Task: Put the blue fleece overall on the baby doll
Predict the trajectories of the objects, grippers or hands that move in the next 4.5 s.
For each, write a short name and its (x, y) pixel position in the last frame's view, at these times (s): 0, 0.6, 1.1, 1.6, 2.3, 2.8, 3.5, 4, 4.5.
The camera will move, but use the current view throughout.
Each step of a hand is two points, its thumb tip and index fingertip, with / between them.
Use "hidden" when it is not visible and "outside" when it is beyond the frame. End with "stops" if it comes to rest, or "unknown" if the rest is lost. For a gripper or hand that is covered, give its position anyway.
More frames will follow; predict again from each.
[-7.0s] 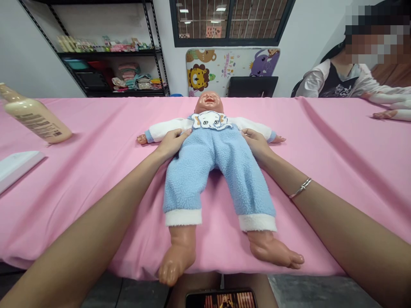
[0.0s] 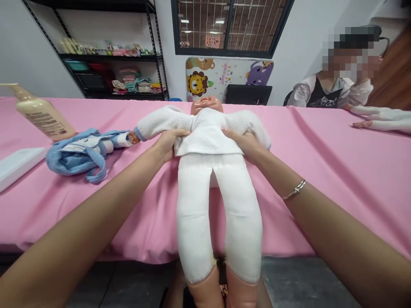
baby doll: (211, 161) (210, 149) (210, 150) (209, 150) (209, 148) (211, 149) (212, 146) stops
right hand: (220, 128)/(224, 135) (217, 130)/(222, 134) (231, 137)/(235, 138) (229, 134)/(228, 131) (229, 136)/(229, 132) (228, 137)/(230, 133) (225, 145)/(228, 131) (235, 139)/(237, 144) (223, 151)/(223, 143)

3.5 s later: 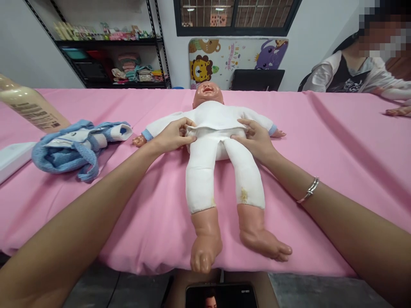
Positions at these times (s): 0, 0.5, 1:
left hand: (196, 140)/(195, 129) (195, 147)/(191, 140) (196, 144)/(196, 133)
right hand: (232, 138)/(236, 121) (243, 131)/(245, 136) (230, 145)/(229, 135)

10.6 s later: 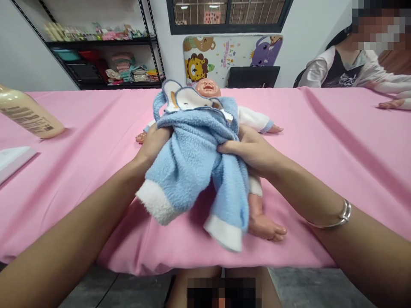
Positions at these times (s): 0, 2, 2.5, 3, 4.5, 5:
baby doll: (217, 107) (217, 107) (217, 107) (217, 107) hidden (212, 127)
blue fleece overall: (198, 152) (209, 146) (208, 145) (207, 146) (209, 175) (225, 183)
right hand: (220, 148)/(214, 136) (238, 98)/(234, 119) (242, 113)/(246, 109) (235, 122)/(234, 109) unknown

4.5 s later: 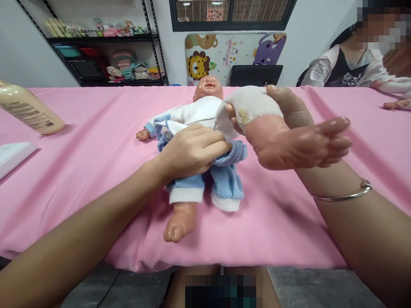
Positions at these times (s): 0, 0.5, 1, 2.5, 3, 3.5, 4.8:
baby doll: hidden (212, 124) (212, 128) (213, 137) (209, 138) stops
blue fleece overall: (209, 173) (225, 181) (221, 164) (217, 155) (207, 158) (206, 158) (209, 155)
left hand: (220, 148)/(224, 151) (234, 160)/(248, 148) (228, 117)/(226, 122) (199, 129)/(193, 126) (181, 120)/(179, 124) (183, 126)/(182, 127) (187, 123)/(188, 119)

